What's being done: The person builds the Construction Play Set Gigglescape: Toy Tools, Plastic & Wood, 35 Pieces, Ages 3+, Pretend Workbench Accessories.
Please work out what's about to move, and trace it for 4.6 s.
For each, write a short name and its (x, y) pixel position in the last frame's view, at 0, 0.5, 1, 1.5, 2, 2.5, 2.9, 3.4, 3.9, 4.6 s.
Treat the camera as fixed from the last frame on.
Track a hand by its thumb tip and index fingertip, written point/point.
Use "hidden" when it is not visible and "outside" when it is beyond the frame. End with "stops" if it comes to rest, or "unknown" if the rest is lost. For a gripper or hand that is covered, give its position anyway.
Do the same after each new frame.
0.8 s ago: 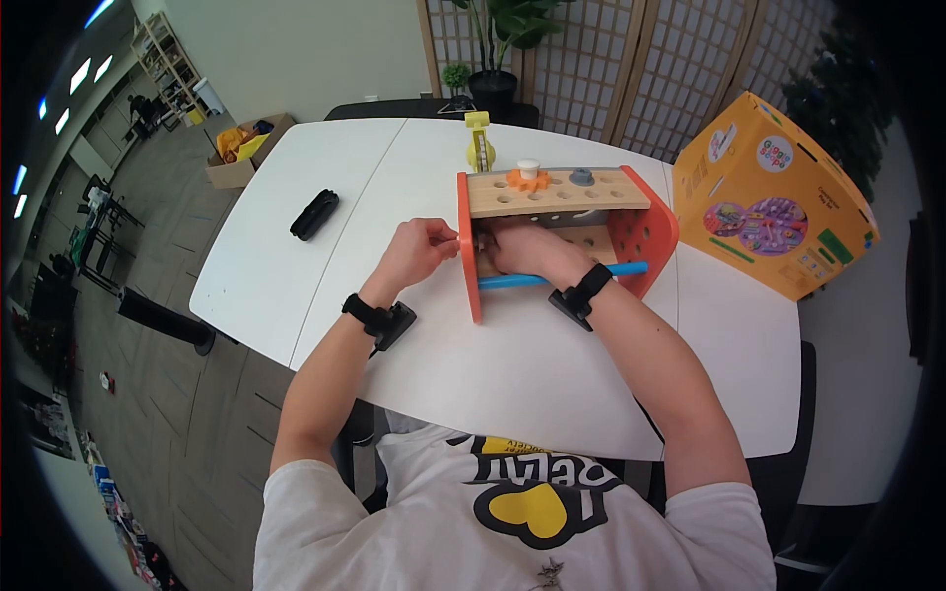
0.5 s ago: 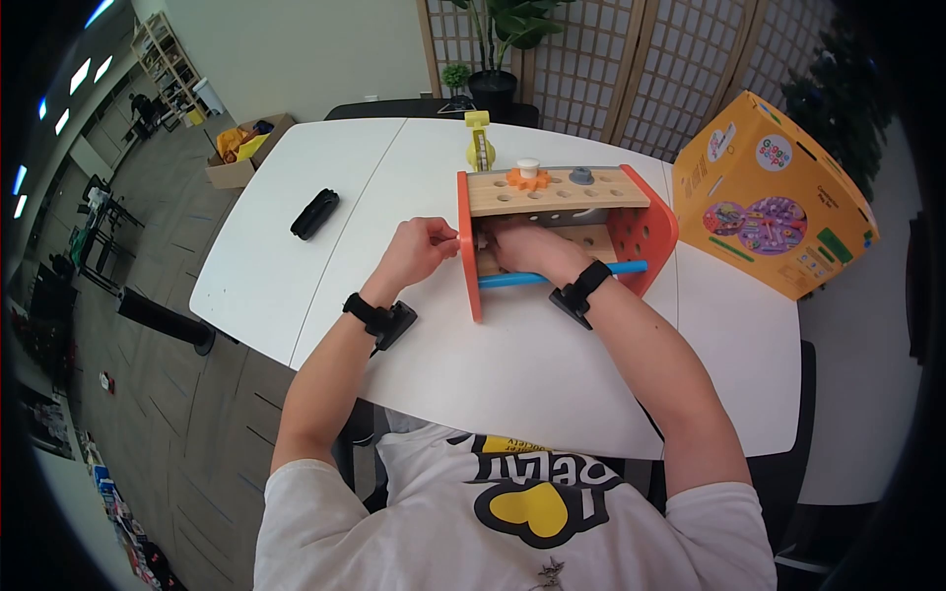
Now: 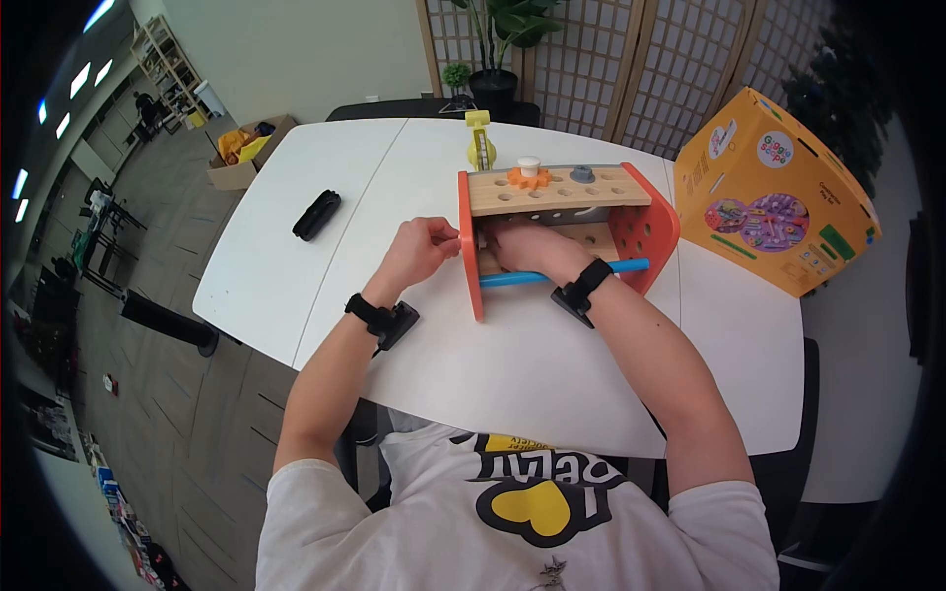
toy workbench with orange sides: (566, 228) (566, 228) (566, 228) (566, 228) (566, 228) (565, 230) (559, 210) stops
teal plastic strip with holes: hidden hidden hidden hidden hidden (436, 251) (436, 251) (436, 251) (423, 253) (478, 194)
left hand: (456, 241)/(454, 243) (456, 241)/(455, 242) (456, 241)/(455, 242) (457, 241)/(454, 243) (458, 235)/(454, 243) (457, 171)/(472, 209) (457, 159)/(471, 182) (481, 227)/(475, 164) (426, 262)/(426, 225) (458, 212)/(472, 180)
right hand: (495, 246)/(487, 238) (492, 248)/(484, 240) (491, 251)/(480, 240) (487, 245)/(484, 238) (531, 256)/(531, 242) (661, 173)/(638, 193) (657, 180)/(632, 189) (666, 240)/(650, 198) (659, 232)/(647, 199) (655, 226)/(641, 199)

